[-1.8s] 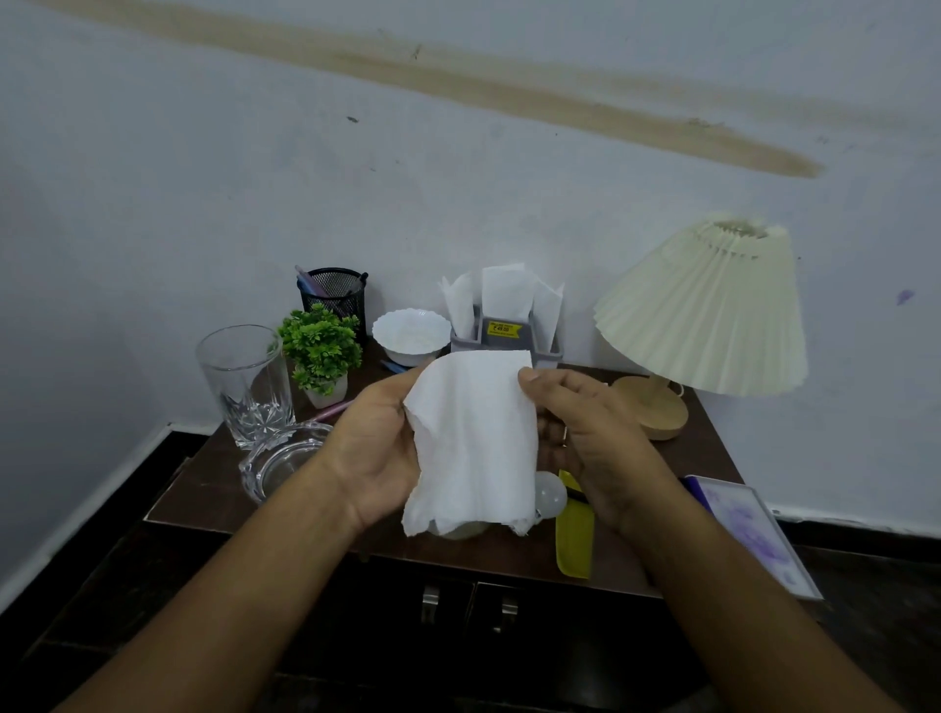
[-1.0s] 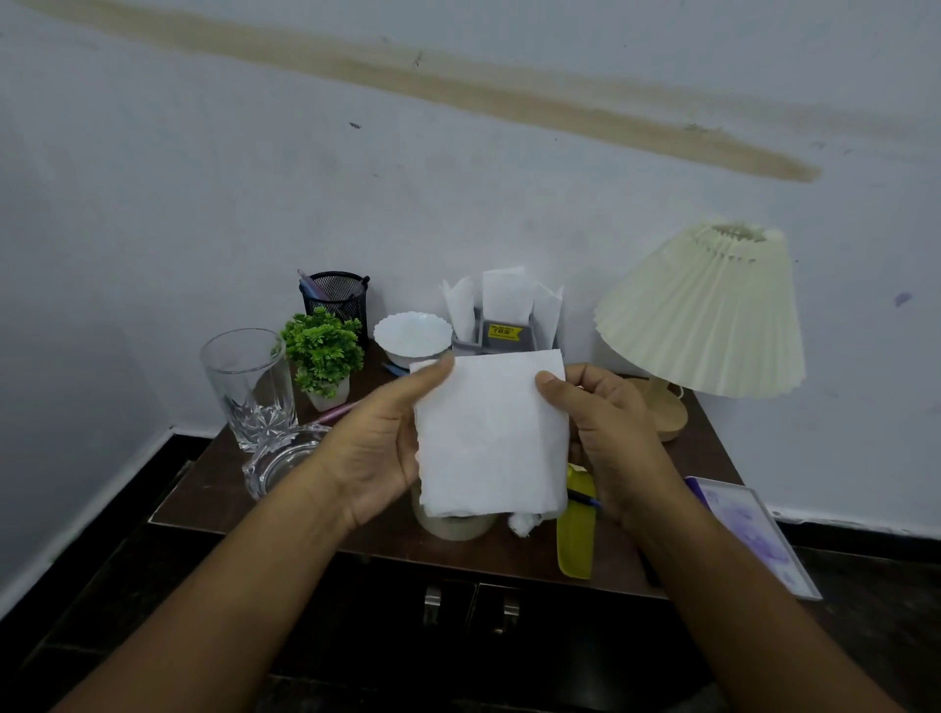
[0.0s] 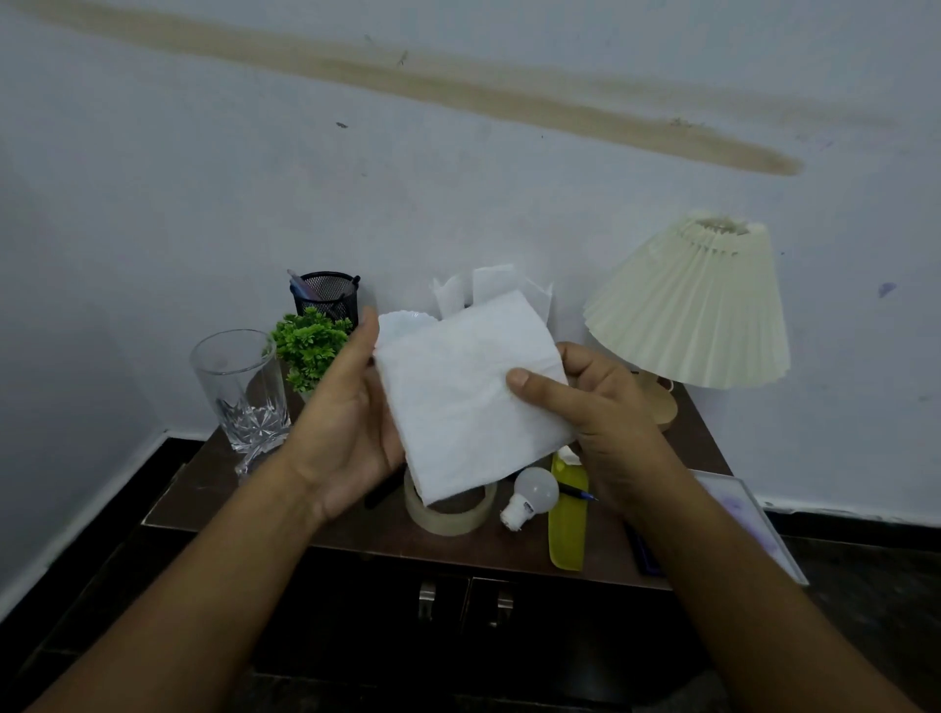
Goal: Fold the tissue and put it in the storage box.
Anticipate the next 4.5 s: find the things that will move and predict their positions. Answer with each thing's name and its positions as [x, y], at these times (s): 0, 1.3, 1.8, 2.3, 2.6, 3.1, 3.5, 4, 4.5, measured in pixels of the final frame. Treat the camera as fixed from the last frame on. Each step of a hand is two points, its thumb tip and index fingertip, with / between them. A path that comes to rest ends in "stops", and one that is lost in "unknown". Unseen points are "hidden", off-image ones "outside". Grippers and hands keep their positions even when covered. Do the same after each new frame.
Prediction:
white paper tissue: [470, 394] [479, 392] [486, 445] [485, 400] [461, 399] [448, 420] [462, 439] [427, 417] [471, 401]
left hand: [384, 319]/[462, 347] [408, 376]/[440, 371] [455, 417]/[465, 372] [459, 378]/[482, 381] [445, 369]/[464, 371] [462, 391]/[459, 373] [462, 397]/[464, 388] [417, 350]/[426, 363] [420, 379]/[422, 363]
right hand: [519, 381]/[510, 366] [559, 377]/[537, 373] [502, 404]/[496, 380] [484, 403]/[473, 397] [493, 395]/[485, 413] [483, 410]/[479, 426] [476, 412]/[476, 432] [486, 433]/[477, 444] [526, 381]/[519, 378]

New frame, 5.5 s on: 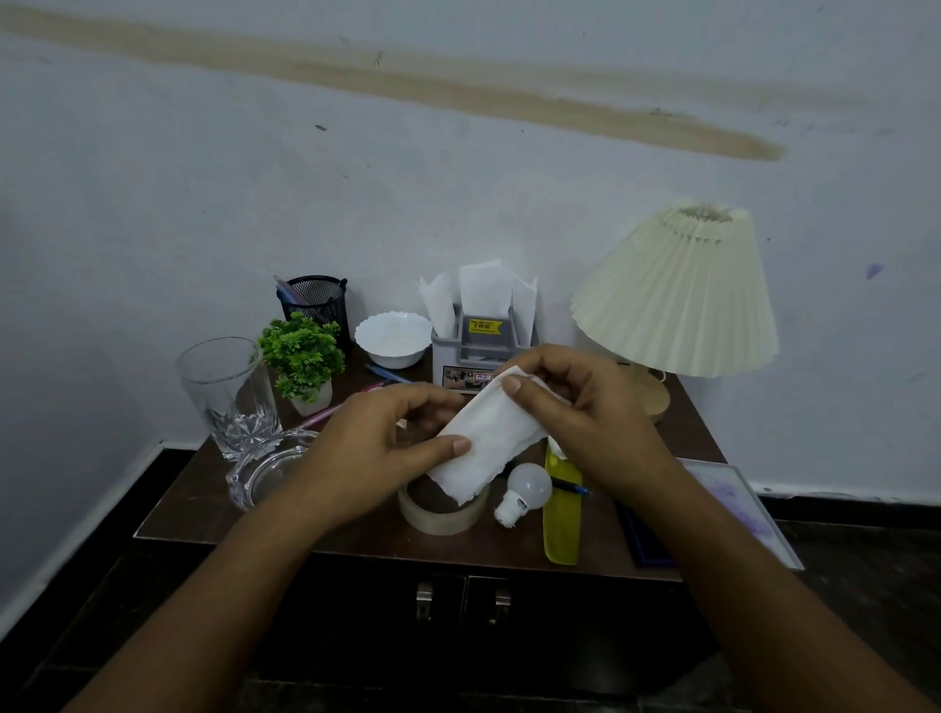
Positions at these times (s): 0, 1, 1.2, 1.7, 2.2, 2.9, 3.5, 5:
white paper tissue: [487, 434] [467, 380] [469, 379] [504, 287] [493, 281] [491, 285] [489, 280] [489, 267]
left hand: [467, 441]/[476, 413] [445, 389]/[427, 363] [441, 393]/[449, 381] [471, 326]/[480, 288] [468, 325]/[476, 287] [460, 314]/[475, 279] [453, 301]/[468, 272] [463, 303]/[481, 277]
right hand: [511, 379]/[498, 381] [500, 408]/[492, 394] [505, 392]/[487, 380] [526, 340]/[514, 297] [506, 338]/[497, 286] [512, 336]/[502, 291] [512, 325]/[503, 285] [503, 309]/[489, 291]

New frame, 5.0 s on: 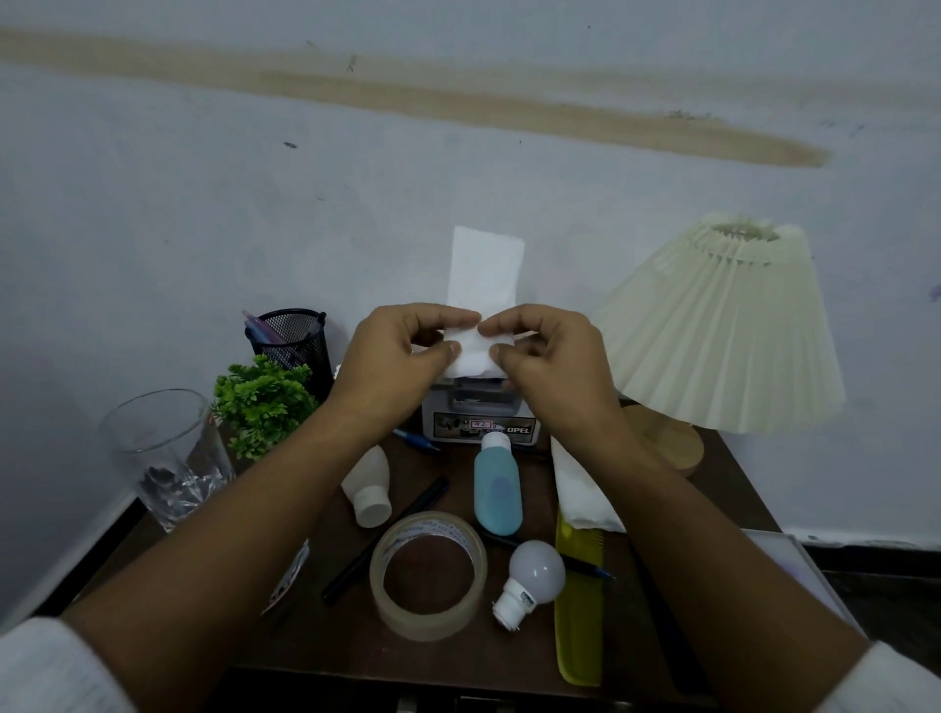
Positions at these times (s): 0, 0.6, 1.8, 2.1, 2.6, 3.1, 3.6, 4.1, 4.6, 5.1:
white paper tissue: [482, 298] [495, 316] [492, 337] [485, 338] [487, 348] [489, 360] [468, 361] stops
folded white paper tissue: [584, 494] [584, 494] [584, 494] [584, 494] [584, 494] [584, 494] [584, 494] [584, 494] [584, 477] [496, 471]
left hand: [453, 342]/[473, 311] [455, 355]/[476, 324] [455, 366]/[474, 339] [449, 363]/[470, 334] [460, 371]/[477, 347] [456, 373]/[473, 340] [438, 397]/[441, 367] [434, 396]/[421, 361] [502, 429]/[514, 412] [467, 398]/[470, 400]
right hand: [500, 349]/[483, 327] [518, 371]/[497, 343] [493, 392]/[499, 386] [485, 390]/[504, 393] [498, 397]/[505, 397] [520, 415]/[520, 397] [514, 424]/[529, 376] [536, 431]/[533, 386] [570, 494]/[547, 477] [509, 415]/[498, 405]

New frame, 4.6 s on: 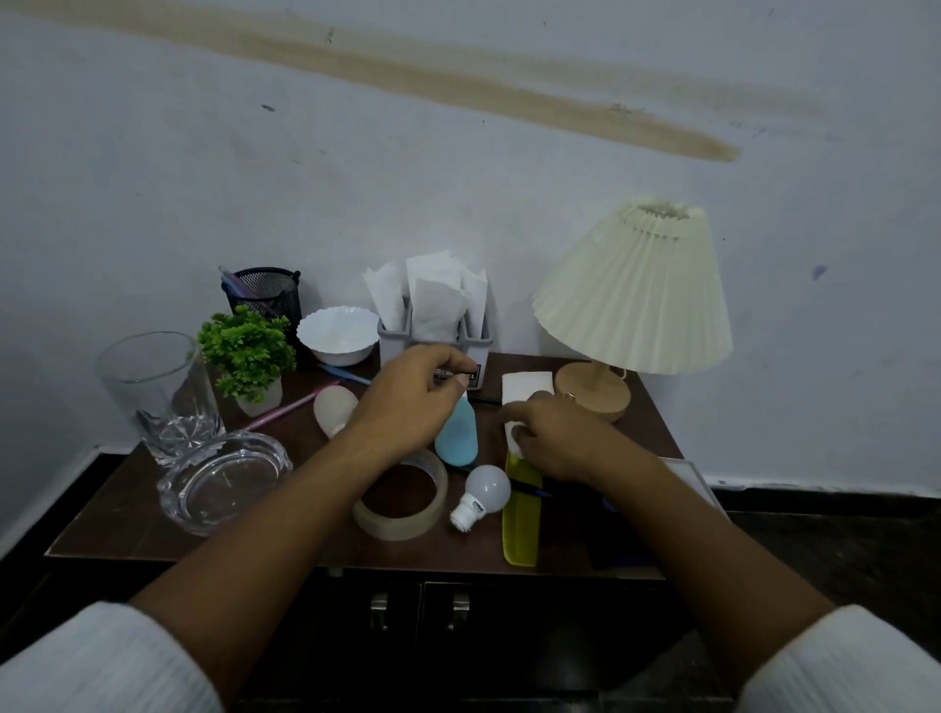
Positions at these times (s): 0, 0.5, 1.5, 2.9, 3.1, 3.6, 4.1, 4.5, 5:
folded white paper tissue: [526, 400] [463, 366] [404, 383] [431, 422] [416, 409] [408, 364] [451, 386] [440, 355] [444, 295]
left hand: [463, 371]/[473, 358] [433, 344]/[435, 347] [426, 356]/[415, 342] [440, 374]/[443, 369] [418, 355]/[417, 356] [402, 356]/[404, 341] [393, 331]/[422, 355] [425, 373]/[430, 364] [420, 294]/[421, 288]
right hand: [518, 429]/[500, 418] [469, 354]/[459, 348] [441, 369]/[435, 380] [438, 384]/[437, 406] [447, 400]/[438, 411] [467, 388]/[458, 370] [461, 371]/[455, 352] [464, 373]/[463, 374] [475, 311]/[468, 307]

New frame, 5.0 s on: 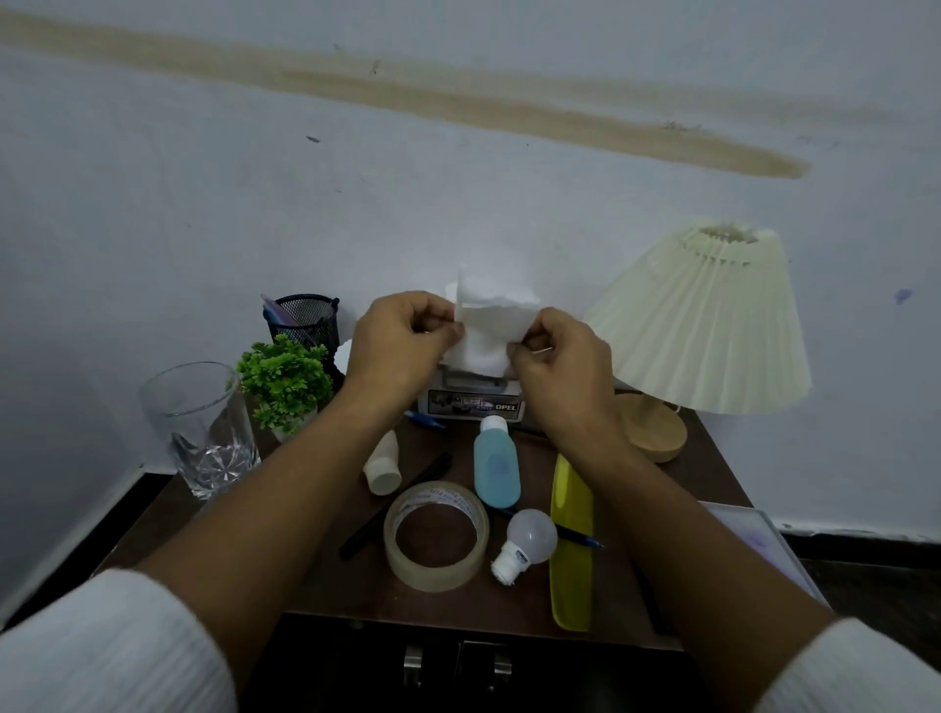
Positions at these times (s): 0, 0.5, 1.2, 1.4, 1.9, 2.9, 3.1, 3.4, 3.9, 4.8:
folded white paper tissue: [487, 326] [483, 314] [474, 310] [478, 311] [477, 325] [479, 342] stops
left hand: [460, 324]/[462, 318] [463, 323]/[460, 326] [447, 341]/[464, 321] [453, 355]/[467, 324] [450, 379]/[464, 342] [468, 382]/[468, 347] [470, 377]/[466, 340] [464, 373]/[462, 342] [436, 379]/[434, 373] [469, 386]/[472, 361]
right hand: [518, 342]/[512, 338] [490, 335]/[494, 350] [505, 350]/[494, 324] [505, 363]/[497, 326] [499, 385]/[488, 345] [491, 372]/[488, 347] [492, 377]/[485, 355] [496, 376]/[488, 355] [514, 398]/[516, 368] [532, 419]/[533, 381]

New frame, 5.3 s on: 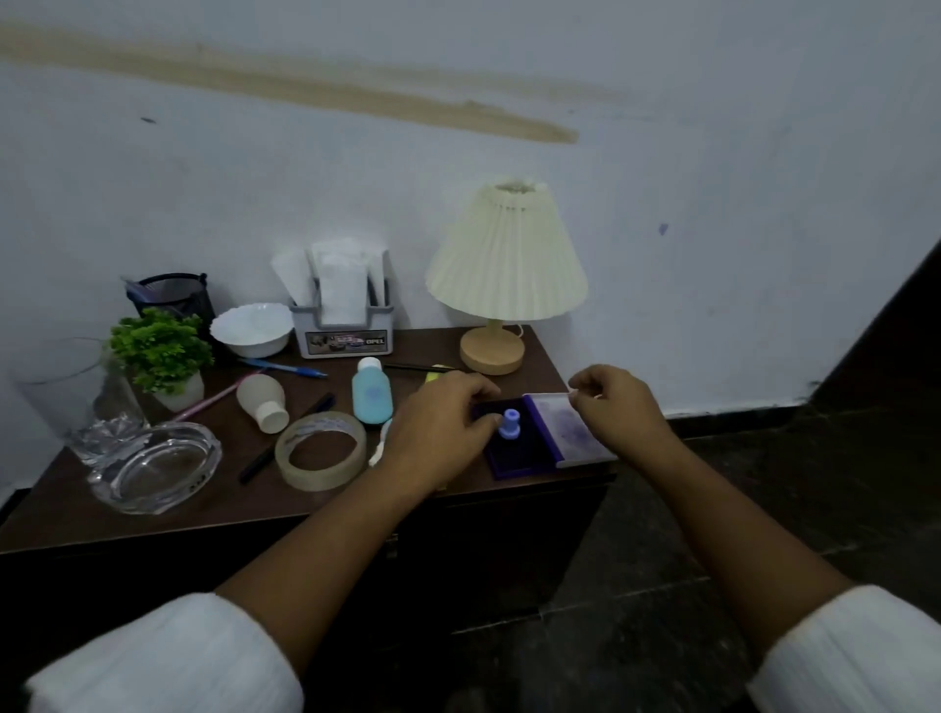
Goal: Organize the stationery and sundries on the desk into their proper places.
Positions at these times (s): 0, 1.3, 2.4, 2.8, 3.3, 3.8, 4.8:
purple ink pad with hinged lid: [547, 435] [523, 429] [555, 428] [531, 430] stops
small blue stamp: [509, 425] [479, 415] [506, 428] [497, 427] stops
light blue bottle with white cap: [370, 391] [370, 391] [370, 391] [370, 391] [370, 391] [370, 391] [353, 371]
beige bottle with white cap: [262, 401] [262, 401] [262, 401] [262, 401] hidden hidden [284, 407]
left hand: [497, 412]/[498, 385] [491, 420]/[488, 405] [511, 417]/[507, 386] [385, 378]/[386, 361] [317, 402]/[324, 390] [313, 387]/[319, 377] [263, 407]/[289, 374]
right hand: [576, 390]/[572, 382] [497, 437]/[535, 406] [531, 420]/[556, 397] [455, 395]/[455, 387] [387, 446]/[361, 415] [398, 459]/[371, 431] [355, 388]/[377, 365]

